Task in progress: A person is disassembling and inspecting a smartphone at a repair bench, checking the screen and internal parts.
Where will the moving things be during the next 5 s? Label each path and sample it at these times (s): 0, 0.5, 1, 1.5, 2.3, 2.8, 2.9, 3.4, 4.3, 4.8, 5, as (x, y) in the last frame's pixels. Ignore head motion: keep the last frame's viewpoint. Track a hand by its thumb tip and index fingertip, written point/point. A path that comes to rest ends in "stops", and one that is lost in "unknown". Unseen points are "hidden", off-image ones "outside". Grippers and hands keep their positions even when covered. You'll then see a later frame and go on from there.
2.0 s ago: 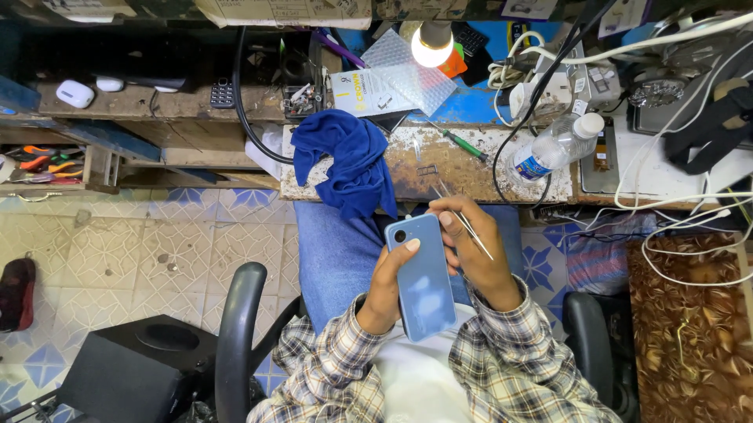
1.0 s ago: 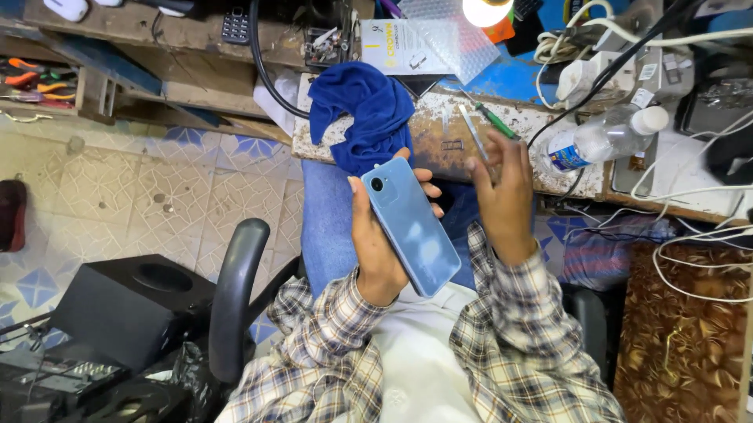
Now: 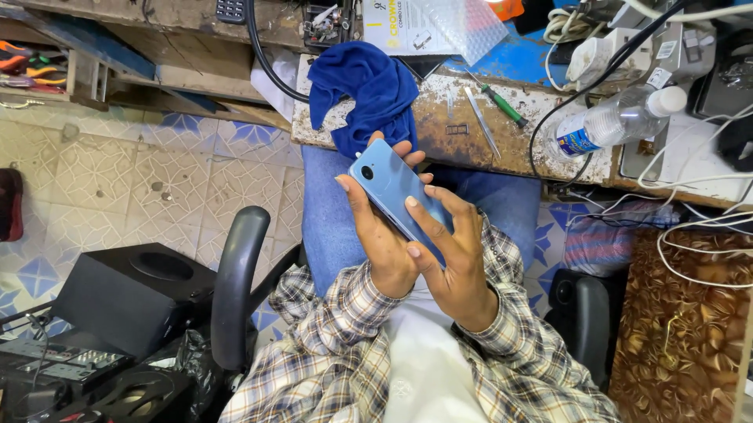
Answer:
smartphone body: (400, 206) (401, 205) (393, 203) (385, 207) (400, 204) (400, 206) (401, 202) (409, 209) (392, 207) stops
light blue phone back cover: (404, 201) (406, 203) (402, 204) (393, 211) (406, 206) (407, 209) (411, 205) (484, 180) (450, 134) (444, 136) (444, 136)
left hand: (338, 181)/(376, 137) (338, 179)/(369, 133) (333, 173)/(357, 134) (323, 176)/(347, 134) (344, 174)/(362, 132) (336, 182)/(368, 130) (339, 185)/(368, 132) (341, 179)/(381, 134) (320, 178)/(368, 137) (318, 177)/(372, 135) (320, 176)/(374, 133)
right hand: (411, 244)/(409, 200) (411, 245)/(409, 201) (414, 255)/(406, 204) (417, 256)/(421, 217) (415, 243)/(423, 189) (419, 251)/(422, 192) (420, 250)/(429, 193) (516, 240)/(485, 175) (454, 150)/(471, 123) (462, 150)/(465, 134) (470, 172)/(459, 158)

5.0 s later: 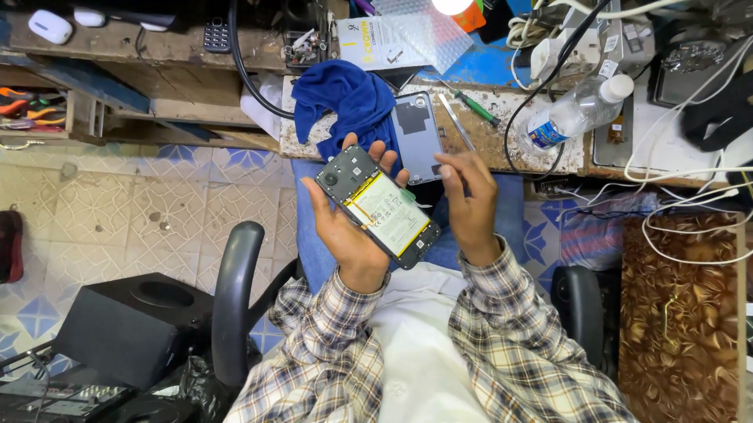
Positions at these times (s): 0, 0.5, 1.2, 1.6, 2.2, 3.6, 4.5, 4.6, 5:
smartphone body: (376, 207) (368, 205) (374, 212) (380, 210) (407, 202) (404, 227) stops
left hand: (305, 181)/(352, 139) (307, 193)/(334, 147) (328, 200)/(326, 162) (337, 193)/(328, 163) (376, 184)/(376, 153) (385, 228)/(389, 208) stops
right hand: (444, 168)/(434, 156) (382, 251)/(378, 223) (385, 229)/(391, 231) (391, 226)/(397, 224) (422, 217)/(429, 210) (429, 241)/(428, 233) (427, 243)/(423, 234) stops

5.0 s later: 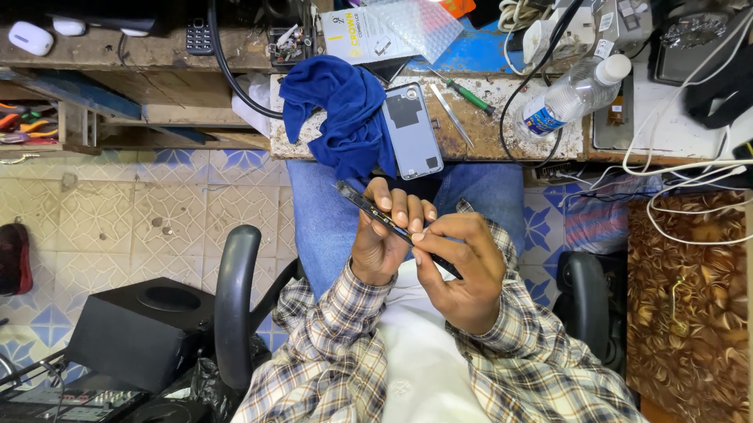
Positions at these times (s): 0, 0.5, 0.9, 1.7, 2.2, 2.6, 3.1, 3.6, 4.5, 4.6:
smartphone body: (397, 228) (388, 223) (384, 225) (383, 221) (379, 217) (377, 214) (376, 220) (359, 226) stops
light blue phone back cover: (412, 130) (412, 130) (412, 130) (414, 135) (437, 146) (420, 180) (414, 185) (456, 194) (360, 208) (366, 205)
left hand: (377, 229)/(383, 208) (363, 216)/(368, 199) (357, 216)/(363, 197) (354, 209)/(365, 192) (347, 203)/(360, 187) (345, 198)/(360, 183) (335, 199)/(359, 193) (309, 217)/(344, 207) (305, 216)/(349, 201) (310, 216)/(349, 202)
right hand: (416, 244)/(414, 237) (493, 173)/(473, 178) (444, 170)/(435, 186) (436, 161)/(429, 166) (442, 188)/(441, 150) (445, 222)/(423, 179) (449, 224)/(418, 191) (494, 256)/(443, 190) (436, 286)/(401, 187) (441, 281)/(408, 187)

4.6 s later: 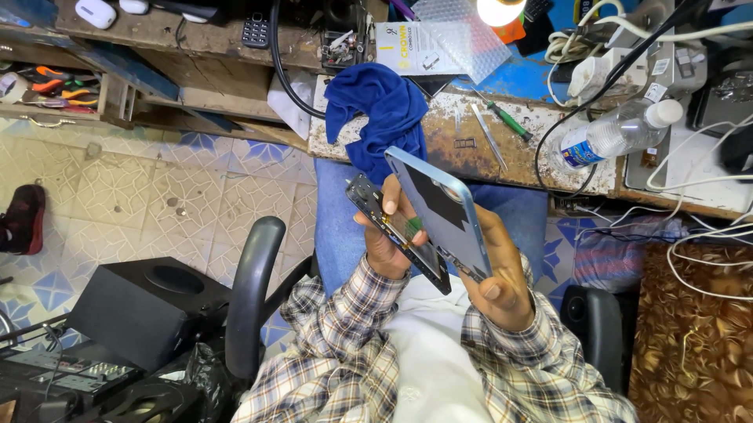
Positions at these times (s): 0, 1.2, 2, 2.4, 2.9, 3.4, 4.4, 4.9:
smartphone body: (397, 234) (399, 219) (399, 220) (399, 221) (397, 223) (397, 222) (398, 218) (401, 217)
light blue phone back cover: (439, 213) (401, 213) (401, 216) (400, 217) (399, 219) (397, 219) (399, 215) (403, 214)
left hand: (353, 216)/(390, 208) (357, 206)/(397, 143) (358, 208)/(398, 141) (358, 208)/(397, 143) (354, 210)/(388, 179) (353, 211)/(386, 179) (370, 215)/(392, 183) (364, 204)/(388, 174)
right hand: (483, 297)/(456, 201) (422, 255)/(411, 205) (422, 256)/(411, 207) (421, 257)/(409, 208) (418, 263)/(409, 214) (474, 173)/(474, 160) (419, 244)/(414, 215) (477, 182)/(472, 165)

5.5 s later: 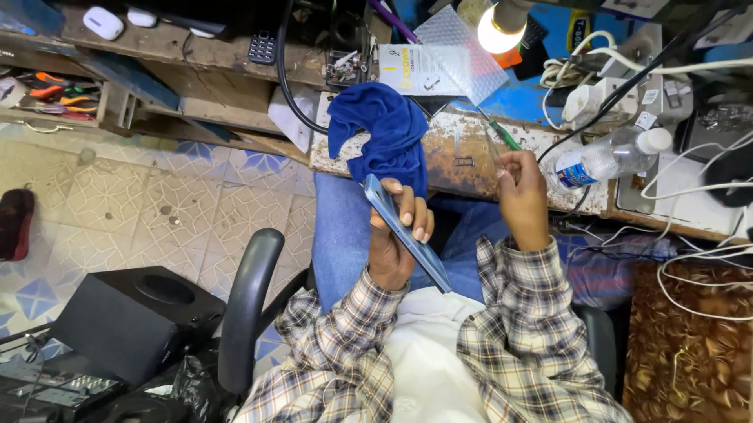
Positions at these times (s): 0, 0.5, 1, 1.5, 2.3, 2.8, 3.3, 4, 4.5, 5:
smartphone body: (406, 235) (410, 237) (413, 238) (412, 237) (412, 237) (410, 235) (408, 239) (427, 223) (433, 224) (434, 223)
light blue phone back cover: (407, 234) (411, 236) (414, 237) (414, 236) (413, 236) (411, 233) (409, 237) (428, 221) (434, 222) (436, 221)
metal tweezers: (493, 153) (531, 261) (493, 285) (476, 300) (479, 297) (455, 279) (450, 283) (476, 270) (485, 271) (490, 271)
left hand: (371, 220)/(396, 189) (378, 221)/(401, 192) (385, 224)/(406, 194) (386, 224)/(406, 195) (386, 224)/(408, 195) (381, 225)/(398, 198) (378, 237)/(394, 189) (430, 228)/(415, 180) (420, 220)/(424, 179) (430, 221)/(424, 181)
right hand: (503, 174)/(502, 162) (517, 256)/(467, 239) (451, 271)/(453, 267) (446, 278)/(438, 274) (448, 277)/(441, 270) (433, 261)/(427, 241) (422, 264)/(424, 245) (439, 247)/(447, 232) (442, 245)/(448, 231) (445, 243)/(452, 231)

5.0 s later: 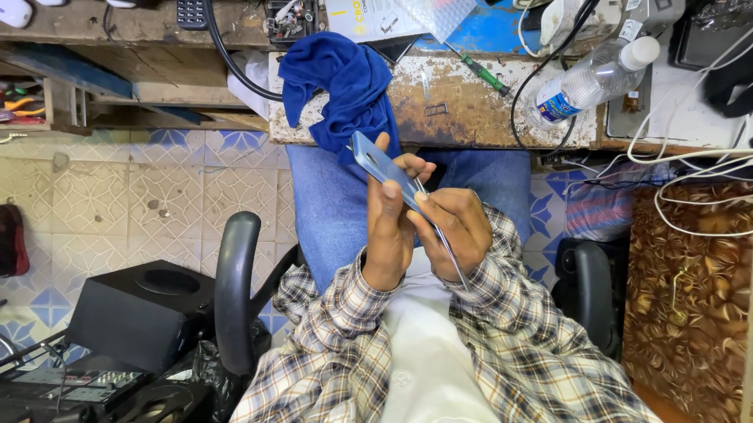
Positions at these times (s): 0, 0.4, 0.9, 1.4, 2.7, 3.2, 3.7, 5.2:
smartphone body: (398, 186) (400, 181) (401, 180) (382, 171) (371, 176) (374, 182) (390, 188) (430, 217)
light blue phone back cover: (399, 183) (400, 179) (401, 180) (382, 171) (371, 176) (374, 182) (390, 188) (430, 217)
metal tweezers: (442, 237) (441, 252) (465, 229) (472, 84) (490, 101) stops
left hand: (390, 185)/(385, 140) (417, 188)/(420, 160) (400, 176)/(428, 162) (368, 158)/(395, 139) (351, 182)/(380, 117) (353, 188)/(390, 119) (373, 196)/(420, 132) (442, 229)/(476, 190)
right hand: (410, 207)/(417, 192) (408, 212)/(413, 206) (463, 235)/(433, 185) (482, 110)/(477, 85) (436, 195)/(435, 228) (435, 204)/(433, 226) (442, 212)/(432, 208) (466, 193)/(485, 152)

